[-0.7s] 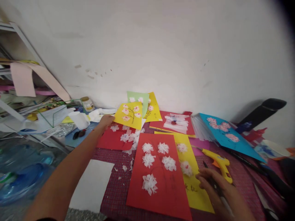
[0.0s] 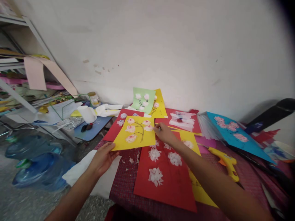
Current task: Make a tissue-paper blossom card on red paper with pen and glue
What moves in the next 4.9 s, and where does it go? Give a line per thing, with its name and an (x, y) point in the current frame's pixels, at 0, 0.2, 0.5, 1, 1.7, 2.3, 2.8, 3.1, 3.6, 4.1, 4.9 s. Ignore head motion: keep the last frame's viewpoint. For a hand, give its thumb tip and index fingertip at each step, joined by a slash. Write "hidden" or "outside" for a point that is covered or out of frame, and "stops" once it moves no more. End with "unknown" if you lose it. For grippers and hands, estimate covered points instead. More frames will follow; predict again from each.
yellow card with pink blossom branch: (136, 133) (137, 136) (153, 141) (207, 176) (195, 174) stops
black pen: (158, 128) (158, 131) (181, 140) (264, 202) outside (248, 204) (261, 209) (249, 205) (243, 204) (245, 206) (247, 205)
left hand: (116, 144)/(114, 143) (117, 149)/(115, 149) (130, 159)/(127, 159) (182, 205)/(182, 192) outside outside outside outside outside outside outside
right hand: (155, 128)/(157, 130) (157, 134)/(156, 130) (176, 141)/(176, 136) (244, 188)/(245, 184) (260, 215)/(244, 195) (233, 197)/(226, 190) (238, 197)/(231, 190) (230, 196)/(224, 190) (227, 195)/(221, 190) (229, 197)/(223, 193) (230, 195)/(224, 191)

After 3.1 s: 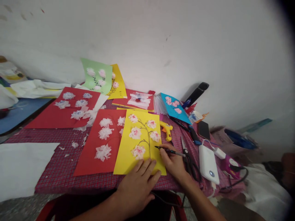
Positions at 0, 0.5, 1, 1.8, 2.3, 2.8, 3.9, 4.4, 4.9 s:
black pen: (171, 151) (168, 152) (168, 153) (170, 152) (170, 152) (171, 151) (170, 160) (169, 159) (171, 159)
left hand: (158, 197)/(161, 172) (158, 197)/(161, 172) (157, 197)/(161, 172) (157, 196)/(160, 172) (158, 196)/(160, 172) (157, 195)/(161, 172) (159, 204)/(163, 178) stops
right hand: (161, 150)/(159, 147) (160, 150)/(157, 148) (161, 151)/(158, 149) (162, 149)/(159, 148) (162, 149)/(160, 148) (163, 150)/(161, 149) (163, 156)/(160, 154) stops

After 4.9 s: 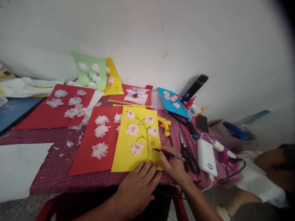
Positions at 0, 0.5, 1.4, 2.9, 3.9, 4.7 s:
black pen: (169, 154) (169, 153) (171, 154) (171, 160) (173, 160) (180, 162)
right hand: (162, 153)/(158, 151) (163, 151)/(159, 149) (164, 152)/(160, 151) (163, 157)/(159, 155) (164, 156)/(161, 156) (170, 157)/(167, 153)

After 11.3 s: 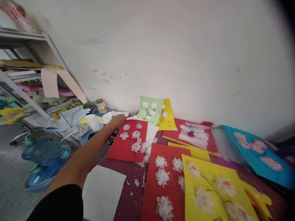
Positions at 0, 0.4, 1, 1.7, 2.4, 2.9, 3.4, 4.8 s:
black pen: hidden (207, 148) (152, 121) (149, 124) (148, 132) (145, 155) stops
left hand: (125, 121)/(125, 122) (123, 120)/(123, 120) (125, 121)/(124, 121) (121, 124)/(121, 119) (128, 158)/(129, 159) (129, 154)/(128, 158) (129, 156)/(127, 159) (130, 158)/(127, 162)

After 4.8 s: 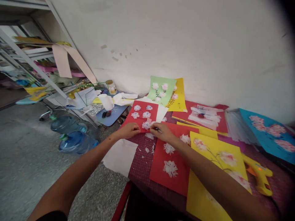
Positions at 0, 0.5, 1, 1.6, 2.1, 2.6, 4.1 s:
red card with blue-speckled blossoms: (141, 117) (140, 118) (139, 116) (135, 116) (187, 152) (239, 192) (242, 195)
black pen: (157, 130) (157, 133) (154, 134) (158, 137) outside outside outside
left hand: (141, 131)/(138, 134) (130, 121)/(130, 120) (127, 118)/(126, 119) (122, 119)/(120, 119) (157, 147)/(154, 144) (206, 180)/(203, 182) (207, 191)/(208, 178)
right hand: (151, 130)/(152, 132) (153, 132)/(151, 133) (152, 135)/(150, 135) (153, 136)/(150, 136) outside/(249, 216) outside outside

